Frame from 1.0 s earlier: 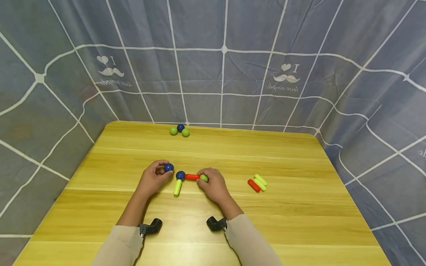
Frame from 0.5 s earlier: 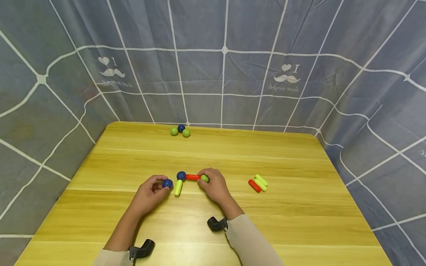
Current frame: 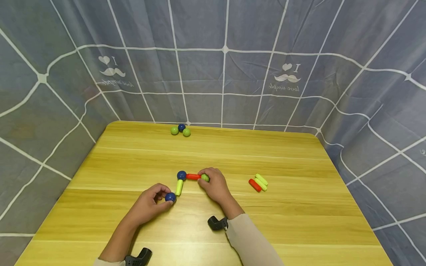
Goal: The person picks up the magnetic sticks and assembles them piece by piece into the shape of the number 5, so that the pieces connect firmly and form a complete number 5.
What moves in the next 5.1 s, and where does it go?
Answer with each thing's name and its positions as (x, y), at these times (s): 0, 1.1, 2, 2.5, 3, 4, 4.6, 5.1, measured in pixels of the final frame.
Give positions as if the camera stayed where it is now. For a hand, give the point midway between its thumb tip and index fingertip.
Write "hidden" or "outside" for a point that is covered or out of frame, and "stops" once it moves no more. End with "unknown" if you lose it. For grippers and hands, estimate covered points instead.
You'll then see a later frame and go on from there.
right hand: (196, 178) (196, 177) (196, 177) (196, 177) (196, 177) (209, 173) (234, 177) (249, 181)

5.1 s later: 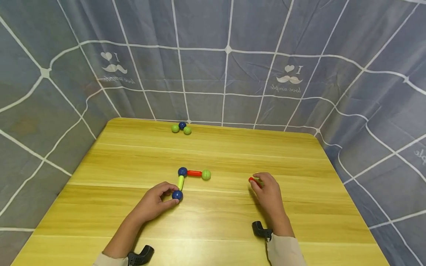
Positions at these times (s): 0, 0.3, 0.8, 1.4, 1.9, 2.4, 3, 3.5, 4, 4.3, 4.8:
red magnetic stick: (252, 180) (253, 182) (248, 185) (242, 189) (237, 190) (220, 193) (205, 194) (196, 197) (192, 197) stops
right hand: (249, 180) (249, 181) (242, 186) (237, 188) (231, 190) (214, 195) (199, 195) (190, 199) (186, 198) stops

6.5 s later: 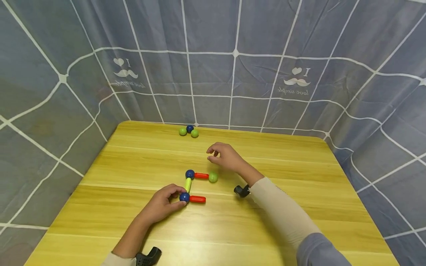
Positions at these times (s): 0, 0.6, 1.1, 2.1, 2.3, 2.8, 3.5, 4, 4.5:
green magnetic ball: (194, 134) (194, 134) (194, 134) (197, 138) (197, 139) (207, 144) (220, 171) (218, 192) (212, 200)
right hand: (205, 156) (196, 141) (191, 136) (192, 138) (193, 138) (202, 142) (216, 170) (214, 192) (208, 200)

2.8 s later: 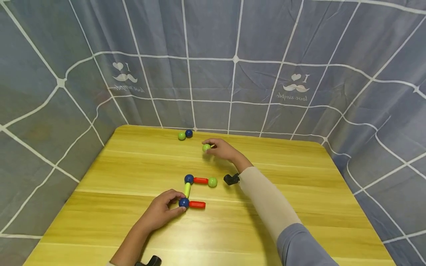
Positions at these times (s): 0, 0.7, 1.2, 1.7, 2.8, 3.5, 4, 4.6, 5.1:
green magnetic ball: (207, 149) (221, 176) (218, 198) (212, 205) stops
yellow-green magnetic stick: (269, 192) (269, 192) (269, 192) (269, 192) (269, 192) (267, 190) (264, 194) (260, 196) (254, 196)
right hand: (201, 147) (216, 175) (214, 197) (208, 206) (220, 195) (265, 186) (261, 194) (257, 196) (251, 196)

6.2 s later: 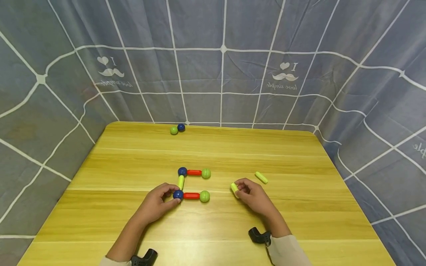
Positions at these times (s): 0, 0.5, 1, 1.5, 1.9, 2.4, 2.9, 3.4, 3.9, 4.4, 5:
blue magnetic ball: (178, 195) (178, 194) (182, 191) (188, 186) (190, 184) stops
L-shaped magnetic stick and ball assembly: (192, 173) (192, 171) (195, 169) (199, 164) (200, 163) stops
red magnetic stick: (192, 196) (192, 195) (195, 191) (201, 187) (202, 184) stops
green magnetic ball: (204, 197) (204, 196) (208, 192) (213, 187) (214, 184) (216, 182) stops
yellow-green magnetic stick: (236, 191) (227, 193) (223, 195) (218, 198) (216, 196) stops
left hand: (177, 196) (178, 195) (181, 192) (187, 187) (189, 184) stops
right hand: (233, 189) (225, 192) (221, 193) (216, 196) (214, 193) (215, 192) (215, 191) (215, 191) (216, 191) (216, 190) (220, 182)

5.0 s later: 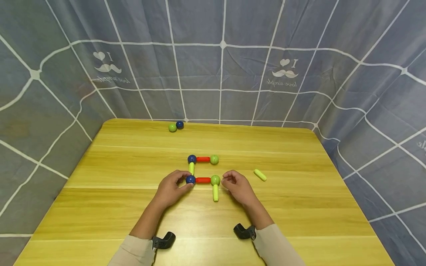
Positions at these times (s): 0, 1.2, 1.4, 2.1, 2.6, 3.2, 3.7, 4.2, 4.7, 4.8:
left hand: (190, 181) (190, 181) (190, 181) (183, 171) (173, 150) (168, 131) (170, 126) (171, 128) stops

